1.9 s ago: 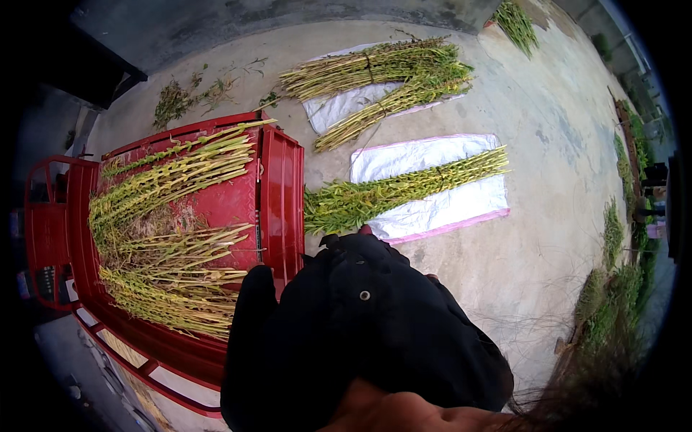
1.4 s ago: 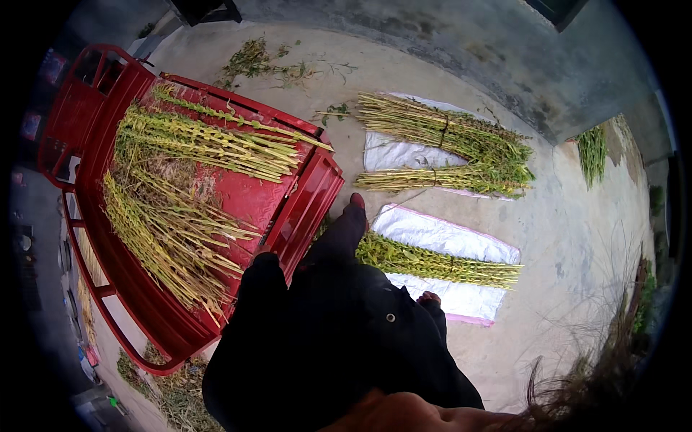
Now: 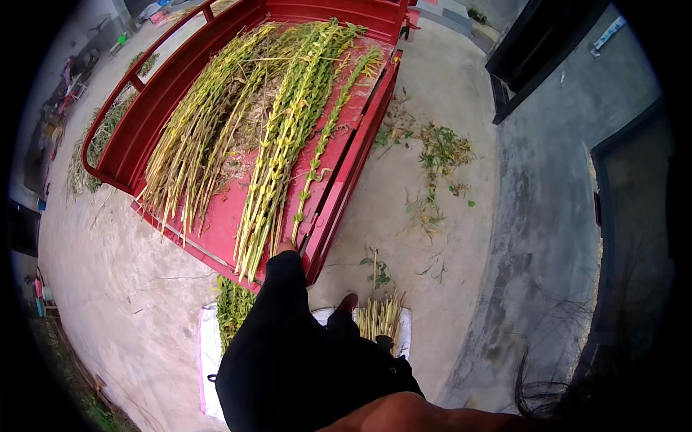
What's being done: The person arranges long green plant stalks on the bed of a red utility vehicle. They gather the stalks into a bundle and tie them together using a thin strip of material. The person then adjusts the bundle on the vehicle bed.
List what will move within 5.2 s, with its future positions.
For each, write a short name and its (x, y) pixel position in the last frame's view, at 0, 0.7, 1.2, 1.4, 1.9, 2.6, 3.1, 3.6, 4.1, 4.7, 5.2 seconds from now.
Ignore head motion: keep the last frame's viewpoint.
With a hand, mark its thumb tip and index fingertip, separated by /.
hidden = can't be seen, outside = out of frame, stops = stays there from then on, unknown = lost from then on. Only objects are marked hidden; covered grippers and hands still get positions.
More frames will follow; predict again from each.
bundle of green stalks: (287, 124) (301, 129) (308, 122) (314, 118) (306, 129) stops
single green pod stalk: (324, 138) (317, 111) hidden hidden hidden hidden hidden hidden hidden hidden hidden
thin dry stalk: hidden hidden (275, 55) (275, 55) (275, 55) (273, 32) (272, 29) (240, 65) hidden hidden hidden
left hand: (290, 240)/(289, 243) (284, 211)/(277, 218) (286, 184)/(280, 193) (284, 188)/(275, 195) (314, 190)/(286, 179) (303, 192)/(291, 183) (307, 190)/(294, 182) (306, 191)/(295, 184) (306, 188)/(294, 181) stops
right hand: (400, 336)/(400, 336) (418, 269)/(419, 268) (433, 205)/(434, 203) (410, 170)/(409, 168) (294, 79)/(298, 72) (284, 44)/(285, 45) (277, 54)/(276, 56) (259, 77)/(257, 79) (241, 116)/(246, 121) (234, 90)/(227, 91) (232, 80)/(229, 77)

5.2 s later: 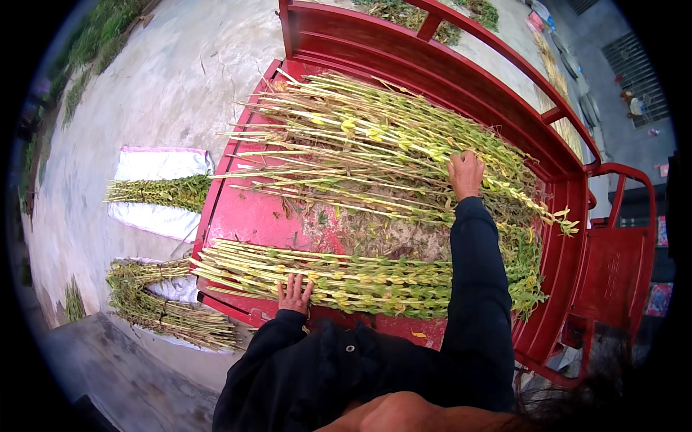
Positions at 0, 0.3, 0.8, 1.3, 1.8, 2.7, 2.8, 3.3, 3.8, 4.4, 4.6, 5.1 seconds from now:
bundle of green stalks: (368, 285) (368, 285) (369, 282) (368, 279) (369, 279) (377, 280) (377, 280) (377, 280) (377, 280) (361, 277) (361, 272) (367, 270)
thin brown tying strip: (375, 326) (375, 326) (375, 326) (375, 326) (392, 253) (391, 272) (386, 277) (362, 308) (356, 315) (392, 284) (388, 281) (390, 266)
single stalk with yellow-green pods: (416, 147) (409, 174) (373, 262) hidden hidden hidden hidden hidden hidden hidden hidden hidden
left hand: (306, 297)/(311, 283) (305, 292)/(312, 277) (301, 290)/(310, 276) (316, 284)/(330, 270) (323, 293)/(333, 271) (389, 270)/(388, 269) (391, 268)/(386, 268) (382, 256)/(382, 258) (386, 250)/(385, 255) (393, 299)/(388, 299) (384, 290)/(382, 291) (391, 279)/(389, 282)
right hand: (450, 164)/(453, 159) (454, 191)/(462, 181) (395, 269)/(402, 265) (405, 244)/(409, 239) (400, 249)/(400, 248) (400, 287)/(403, 281) (390, 313)/(395, 307) (364, 313)/(376, 312) (354, 324)/(354, 328) (385, 293)/(377, 294) (382, 289)/(375, 286) (374, 309)/(376, 309)

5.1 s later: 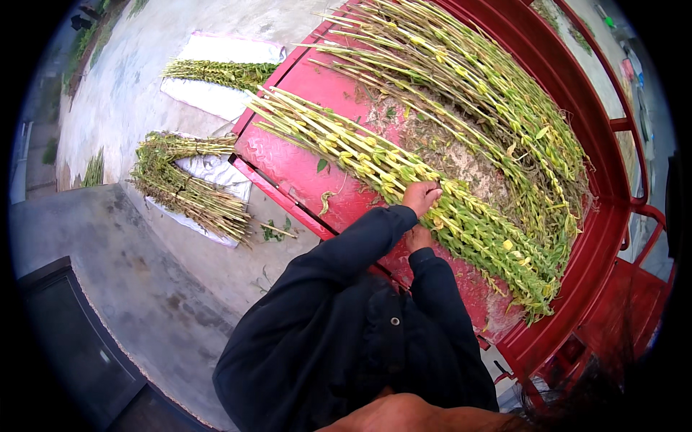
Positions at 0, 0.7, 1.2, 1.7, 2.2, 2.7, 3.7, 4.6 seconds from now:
bundle of green stalks: (413, 184) (433, 198) (433, 197) (417, 203) (416, 205) (411, 196) (416, 202) (420, 202)
thin brown tying strip: (438, 186) (398, 232) (427, 196) (415, 202) (411, 210) (414, 211) (405, 205) (412, 200)
left hand: (439, 191)/(435, 195) (444, 151)/(438, 154) (437, 179)/(434, 178) (412, 212)/(412, 214) (411, 222)/(410, 219) (417, 217)/(417, 215) (405, 205)/(408, 203) (407, 206)/(408, 210)
right hand: (406, 226)/(407, 229) (392, 254)/(390, 257) (434, 205)/(435, 206) (420, 206)/(424, 210) (419, 215)/(420, 213) (417, 208)/(418, 206) (404, 195)/(408, 196) (414, 212)/(419, 212)

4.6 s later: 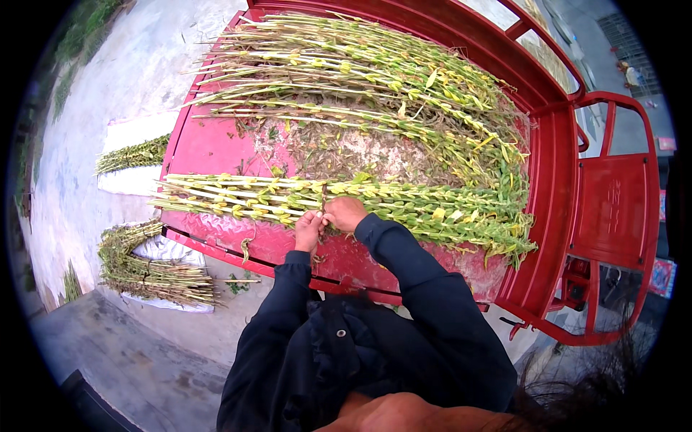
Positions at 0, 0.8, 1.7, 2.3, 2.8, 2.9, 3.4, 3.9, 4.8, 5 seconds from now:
thin brown tying strip: (323, 205) (327, 200) (327, 195) (331, 182) (338, 158) (340, 152) (333, 148) (331, 149) (324, 150) (332, 174)
single stalk with yellow-green pods: hidden hidden hidden hidden hidden hidden (369, 72) (320, 169) hidden hidden
left hand: (320, 212)/(322, 217) (322, 214)/(324, 213) (325, 207)/(325, 207) (328, 214)/(330, 208) (330, 217)/(333, 212) (329, 218)/(331, 212) (332, 222)/(335, 213) (334, 219)/(336, 215) (329, 218)/(332, 215) (333, 214)/(336, 212)
right hand: (326, 216)/(333, 214) (331, 197)/(336, 197) (331, 204)/(334, 202) (333, 176)/(336, 175) (339, 149)/(341, 148) (343, 147)/(344, 142) (395, 82)/(394, 79) (344, 175)/(341, 170) (325, 150)/(325, 151) (332, 174)/(334, 178)

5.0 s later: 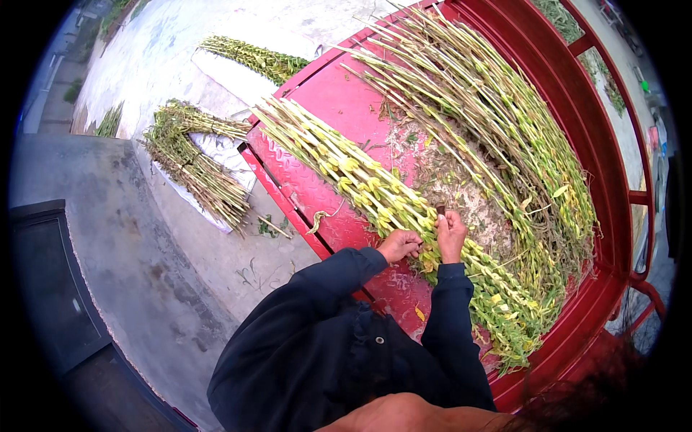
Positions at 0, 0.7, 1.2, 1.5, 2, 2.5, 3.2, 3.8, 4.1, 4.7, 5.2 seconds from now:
bundle of green stalks: (402, 214) (412, 239) (406, 241) (409, 240) (410, 240) (411, 235) (417, 233) (417, 233) (415, 232) (401, 232) (396, 231)
thin brown tying strip: (440, 214) (429, 229) (409, 251) (410, 256) (411, 246) (416, 241) (418, 238) (415, 240) (414, 243) (406, 248) (400, 246)
right hand: (441, 215)/(440, 219) (430, 231)/(430, 233) (407, 256)/(408, 253) (406, 262)/(409, 259) (406, 250)/(406, 250) (408, 244)/(414, 249) (411, 245)/(415, 247) (406, 250)/(405, 248) (407, 255)/(407, 254) (402, 257)/(396, 264) (392, 255)/(387, 260)

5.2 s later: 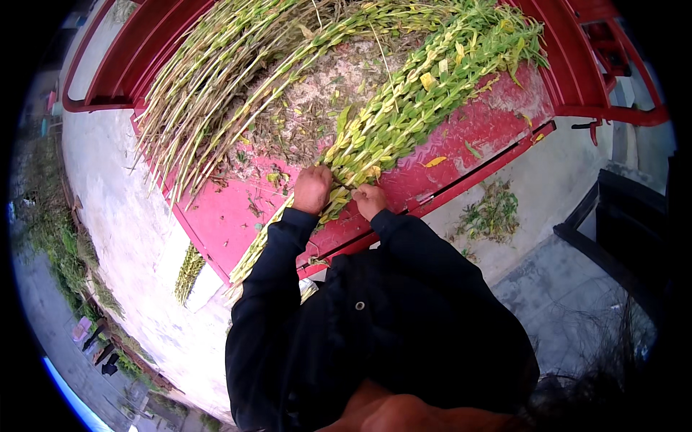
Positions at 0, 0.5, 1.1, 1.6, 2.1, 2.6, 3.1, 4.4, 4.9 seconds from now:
bundle of green stalks: (355, 160) (361, 160) (356, 157) (354, 157) (352, 158) (358, 146) (357, 148) (355, 154) (364, 146)
thin brown tying strip: (341, 185) (347, 192) (338, 181) (337, 179) (333, 178) (341, 170) (336, 173) (331, 172) (338, 176)
left hand: (328, 179)/(327, 176) (342, 194)/(339, 193) (345, 192)/(342, 188) (345, 191)/(343, 189) (344, 192)/(341, 190) (344, 185)/(341, 183) (339, 180)/(337, 179) (339, 188)/(335, 183) (341, 184)/(325, 147)
right hand: (353, 190)/(360, 196) (354, 198)/(359, 201) (349, 191)/(353, 194) (352, 188)/(353, 185) (355, 195)/(356, 192) (349, 175)/(345, 171) (349, 175)/(345, 174) (352, 176)/(353, 172) (390, 158)/(376, 164)

